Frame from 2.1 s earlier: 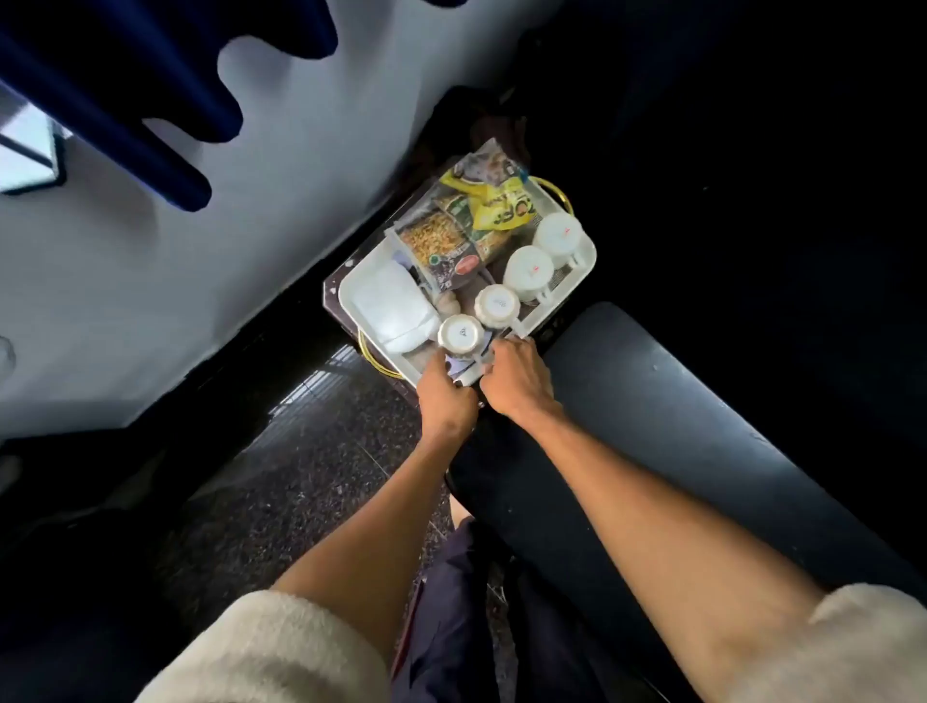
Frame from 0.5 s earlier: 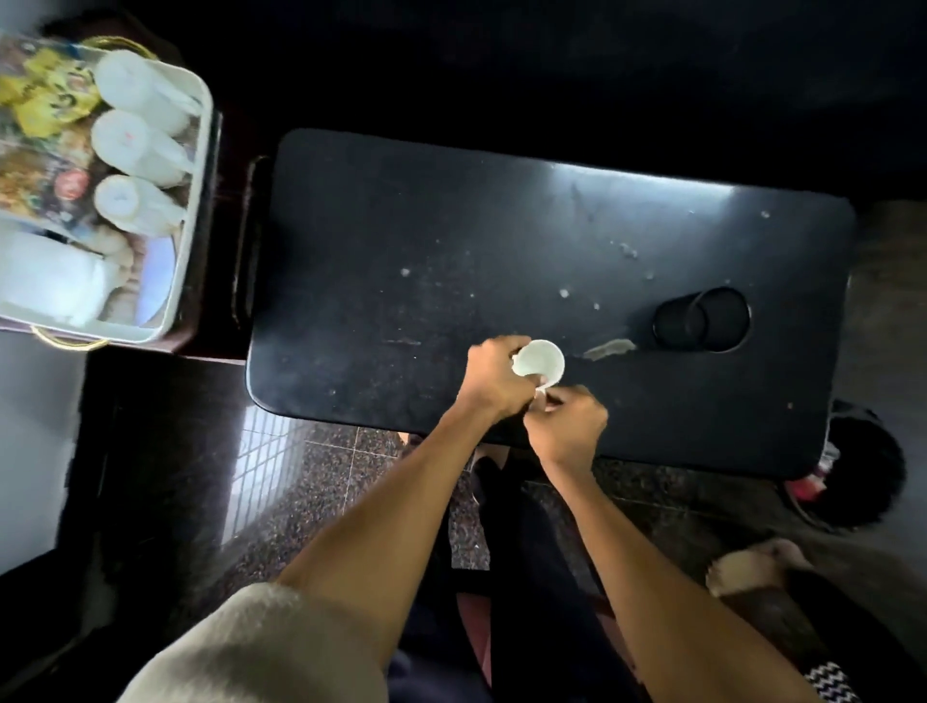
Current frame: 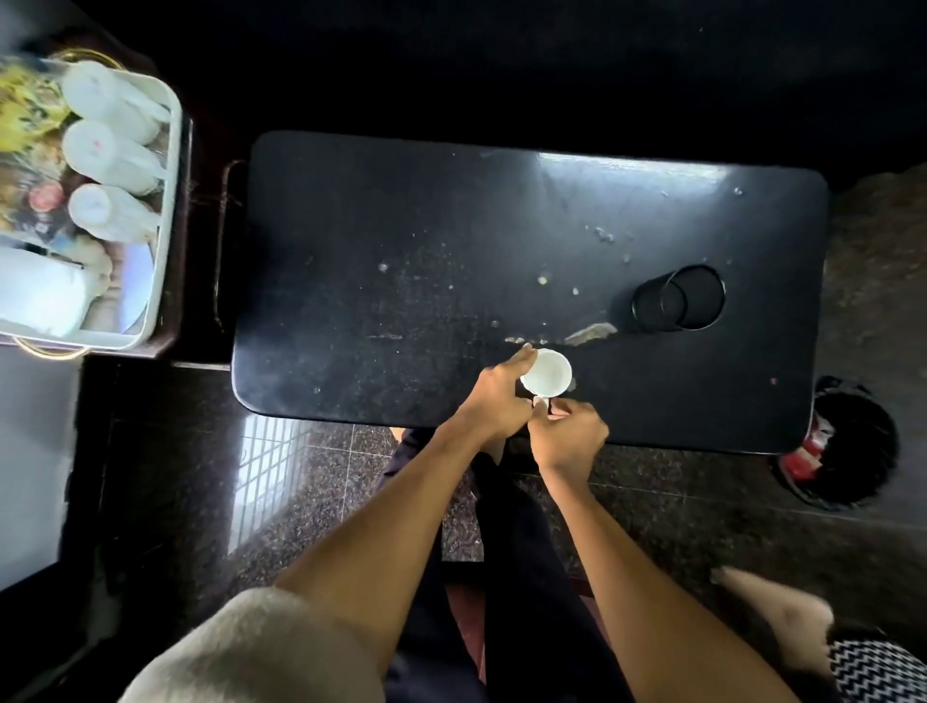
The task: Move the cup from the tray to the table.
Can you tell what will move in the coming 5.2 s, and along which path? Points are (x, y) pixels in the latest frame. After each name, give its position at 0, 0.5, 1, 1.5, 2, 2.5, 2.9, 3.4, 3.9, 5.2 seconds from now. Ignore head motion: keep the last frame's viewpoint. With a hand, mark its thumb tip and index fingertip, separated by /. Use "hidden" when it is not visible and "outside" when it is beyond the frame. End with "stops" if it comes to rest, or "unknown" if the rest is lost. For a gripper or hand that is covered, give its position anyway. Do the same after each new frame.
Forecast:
small white teacup: (110, 213) (110, 213) (110, 213) (107, 214) (264, 279) (425, 369) (440, 371) hidden hidden (433, 372)
white mug: (112, 157) (112, 157) (112, 157) (112, 157) (112, 157) (112, 157) (112, 157) (112, 157) (112, 157) (355, 251)
left hand: (520, 405)/(528, 354) (383, 339)/(381, 293) (116, 269)/(109, 239) (111, 279)/(81, 235) (264, 298)/(235, 270) (413, 391)/(415, 355) (424, 399)/(431, 357) (353, 351)/(353, 307) (145, 241)/(119, 208) (369, 245)/(340, 244)
right hand: (538, 401)/(542, 411) (412, 325)/(418, 296) (147, 218)/(149, 197) (137, 227)/(133, 225) (297, 305)/(279, 310) (425, 410)/(420, 401) (443, 408)/(433, 400) (389, 338)/(391, 304) (177, 196)/(169, 165) (381, 299)/(384, 279)

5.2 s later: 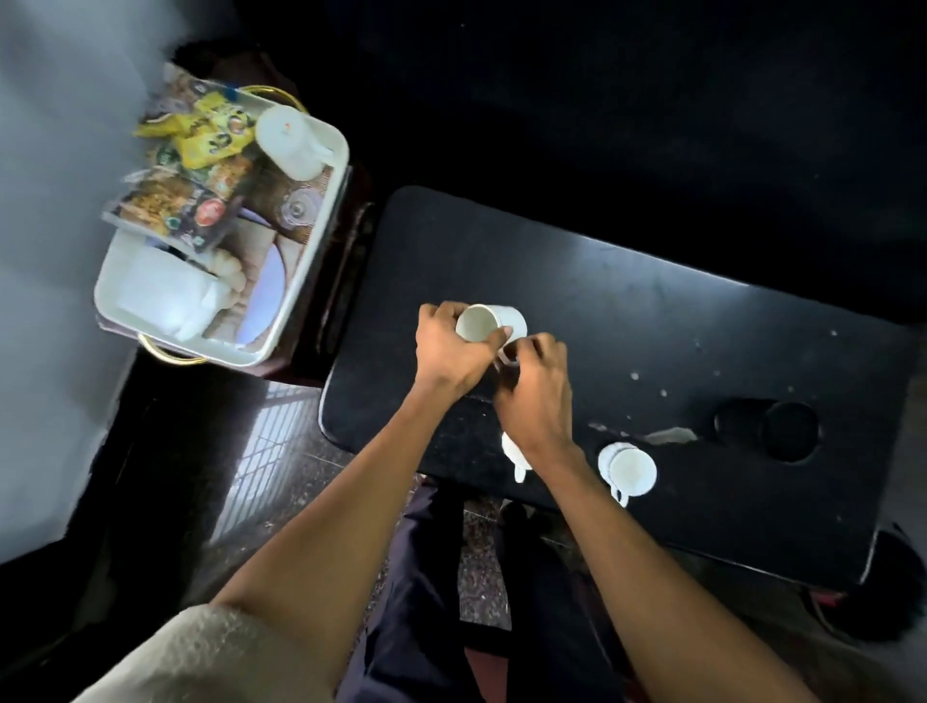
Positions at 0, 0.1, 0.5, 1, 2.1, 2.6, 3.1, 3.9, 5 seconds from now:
white mug: (490, 328) (520, 347) (609, 388) (637, 380) stops
white mug: (291, 142) (291, 142) (291, 142) (291, 142) (291, 142) (291, 142) (300, 160) (529, 345) (559, 354)
left hand: (510, 328)/(474, 316) (537, 341)/(499, 337) (615, 372)/(571, 381) (617, 385)/(623, 403) (438, 268)/(430, 246) (287, 212)/(267, 161) (289, 186)/(265, 163) (519, 320)/(514, 346) (559, 384)/(546, 333)
right hand: (505, 377)/(511, 359) (552, 393)/(545, 374) (636, 407)/(634, 376) (627, 386)/(650, 354) (457, 274)/(457, 215) (319, 193)/(327, 144) (315, 182)/(317, 182) (505, 375)/(538, 331) (625, 406)/(664, 375)

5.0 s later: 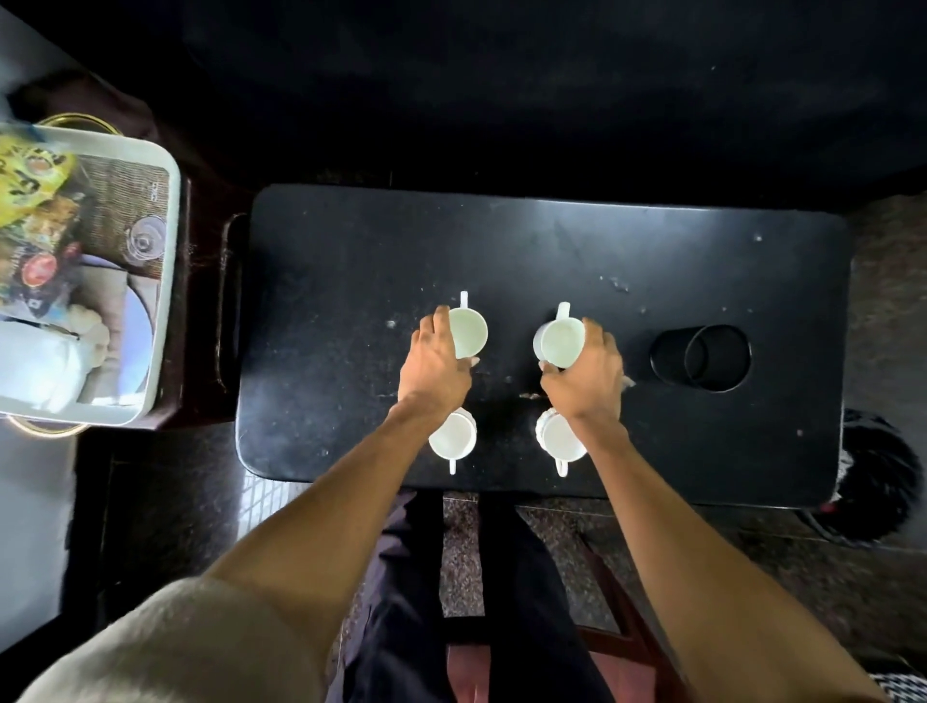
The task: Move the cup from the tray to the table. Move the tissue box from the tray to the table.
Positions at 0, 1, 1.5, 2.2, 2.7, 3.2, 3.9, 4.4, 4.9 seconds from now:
white paper tissues: (41, 365) (41, 365) (41, 365) (41, 365) (41, 365) (22, 363) (188, 367) (475, 339) (721, 348)
left hand: (470, 362)/(444, 312) (458, 465)/(453, 404) (454, 440)/(431, 383) (127, 399)/(94, 360) (78, 399)/(48, 374) (54, 411)/(47, 385) (139, 383)/(138, 356) (436, 346)/(441, 338) (671, 349)/(682, 350)
right hand: (545, 369)/(580, 327) (538, 460)/(572, 417) (508, 439)/(544, 389) (157, 370)/(150, 326) (45, 370)/(60, 326) (27, 370)/(25, 355) (159, 374)/(141, 346) (506, 337)/(494, 326) (755, 364)/(755, 348)

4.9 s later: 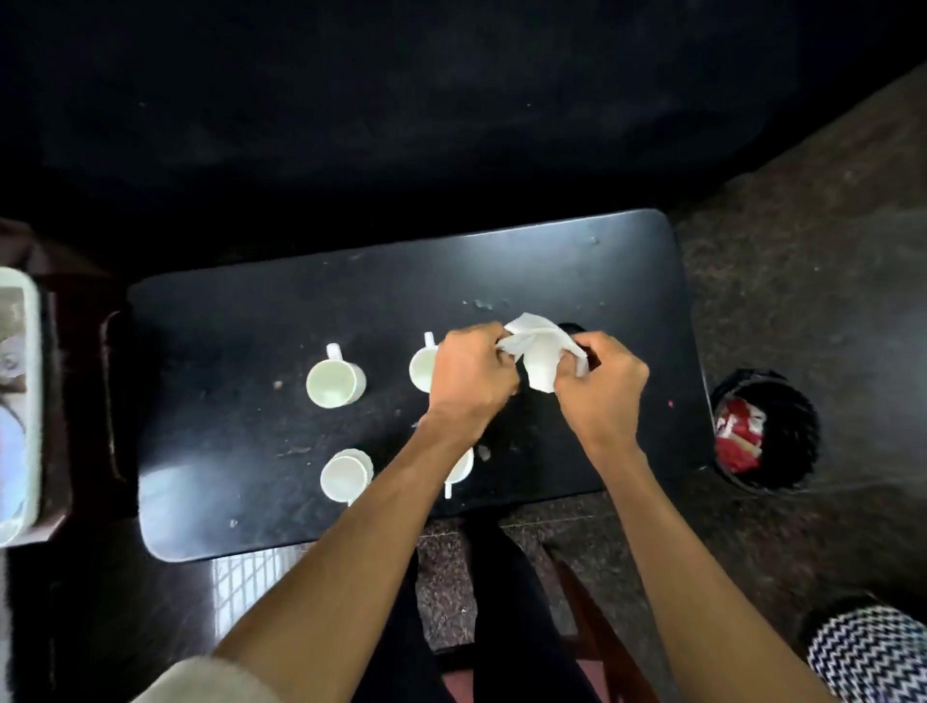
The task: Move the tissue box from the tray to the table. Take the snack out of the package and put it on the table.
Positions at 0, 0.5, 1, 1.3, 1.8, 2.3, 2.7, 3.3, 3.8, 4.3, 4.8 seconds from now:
white paper tissues: (542, 348) (587, 348) (574, 342) (568, 351) (554, 364) (518, 396) (492, 402) stops
black mesh holder: (574, 339) (574, 339) (574, 339) (560, 357) (546, 372) (516, 404) (498, 404) (466, 406) stops
left hand: (493, 359)/(505, 357) (554, 358)/(555, 362) (551, 361)/(551, 316) (535, 371)/(547, 347) (523, 396)/(527, 356) (486, 439)/(488, 388) (442, 420)/(448, 368) (130, 392)/(115, 355) outside outside outside
right hand: (570, 355)/(567, 341) (608, 369)/(604, 359) (583, 360)/(590, 357) (588, 361)/(603, 348) (565, 386)/(568, 351) (533, 415)/(551, 377) (481, 386)/(504, 339) (138, 374)/(139, 319) outside outside outside

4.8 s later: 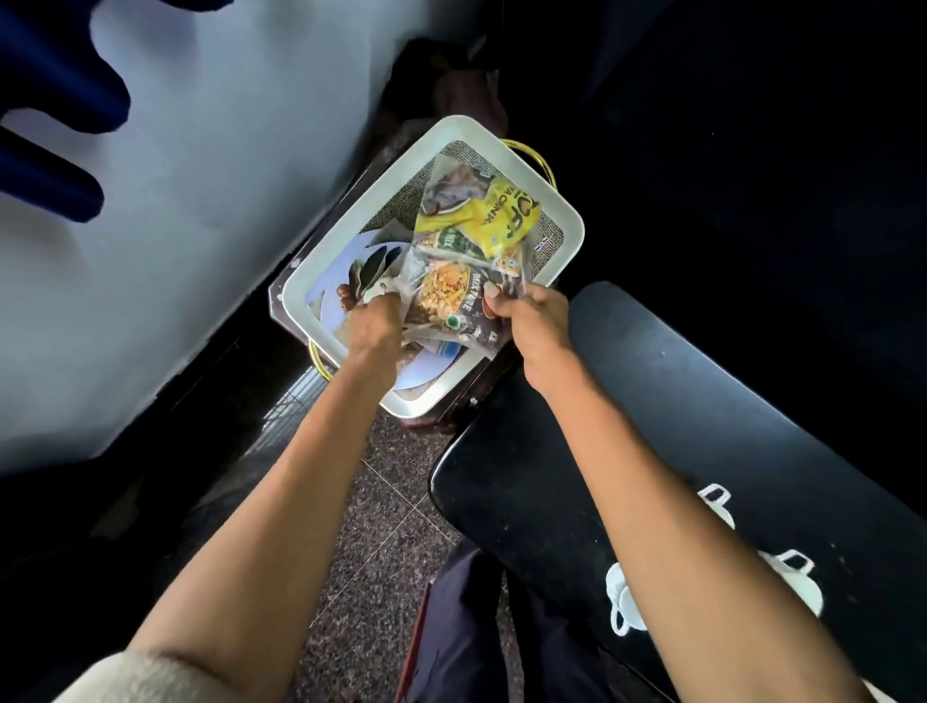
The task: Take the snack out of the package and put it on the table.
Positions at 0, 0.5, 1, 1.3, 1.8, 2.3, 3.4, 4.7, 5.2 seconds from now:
clear zip bag with blue seal: (466, 254) (559, 281) (656, 369) (636, 395) (665, 402) (657, 426) (619, 402) (759, 608) (755, 497)
yellow snack packet: (481, 212) (592, 245) (615, 292) (630, 321) (655, 372) (673, 425) (612, 455) (627, 437) (627, 437)
brown snack mix packet: (452, 297) (549, 331) hidden hidden hidden (645, 415) (547, 427) (591, 429) (591, 429)
green snack packet: (463, 246) (580, 283) hidden hidden hidden hidden (579, 448) (611, 437) (611, 437)
left hand: (398, 309)/(409, 316) (493, 299)/(483, 293) (600, 462)/(626, 453) (611, 444)/(616, 428) (644, 453)/(632, 457) (581, 336)/(580, 350) (509, 452)/(505, 434) (685, 482)/(685, 478) (691, 526)/(716, 522)
right hand: (482, 301)/(489, 296) (579, 339)/(584, 341) (666, 411)/(654, 421) (648, 425)/(643, 431) (682, 419)/(678, 430) (714, 527)/(709, 558) (605, 507)/(615, 497) (851, 593)/(893, 565) (676, 577)/(709, 492)

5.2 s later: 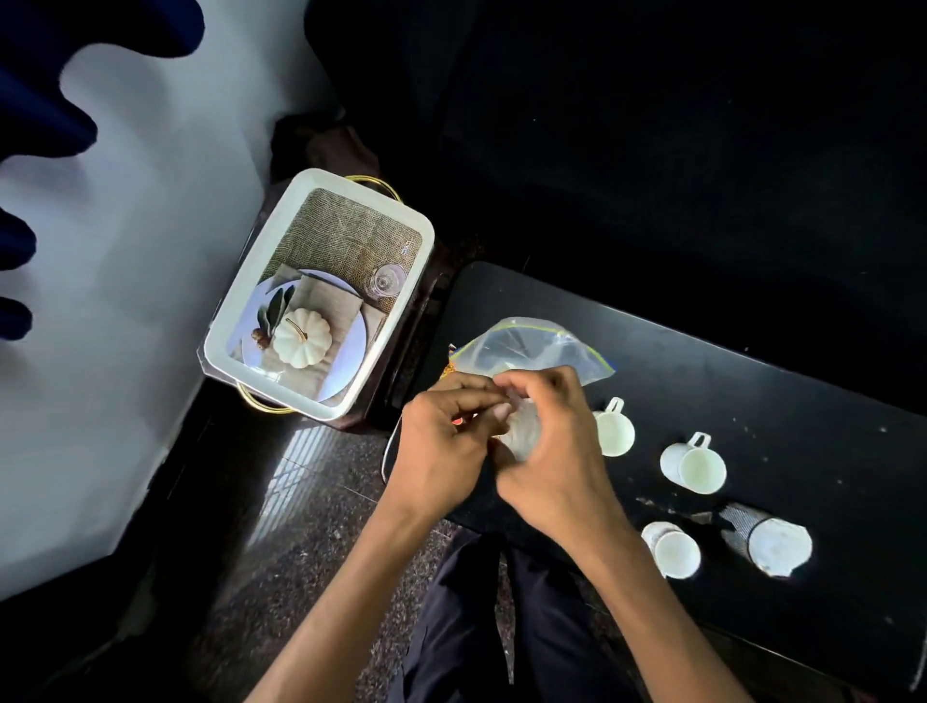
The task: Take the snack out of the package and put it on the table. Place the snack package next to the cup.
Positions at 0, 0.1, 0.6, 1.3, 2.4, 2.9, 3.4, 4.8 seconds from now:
clear zip bag with blue seal: (527, 370) (494, 371) (502, 391) (562, 435) outside outside (884, 652) (884, 652)
left hand: (502, 409)/(514, 398) (501, 418)/(517, 404) (504, 420)/(504, 386) (547, 437)/(565, 415) outside outside (912, 687)/outside (720, 517)/(737, 467)
right hand: (496, 447)/(495, 377) (497, 452)/(498, 384) (541, 452)/(513, 451) (592, 481)/(593, 406) outside outside (887, 664)/outside (738, 509)/(755, 462)

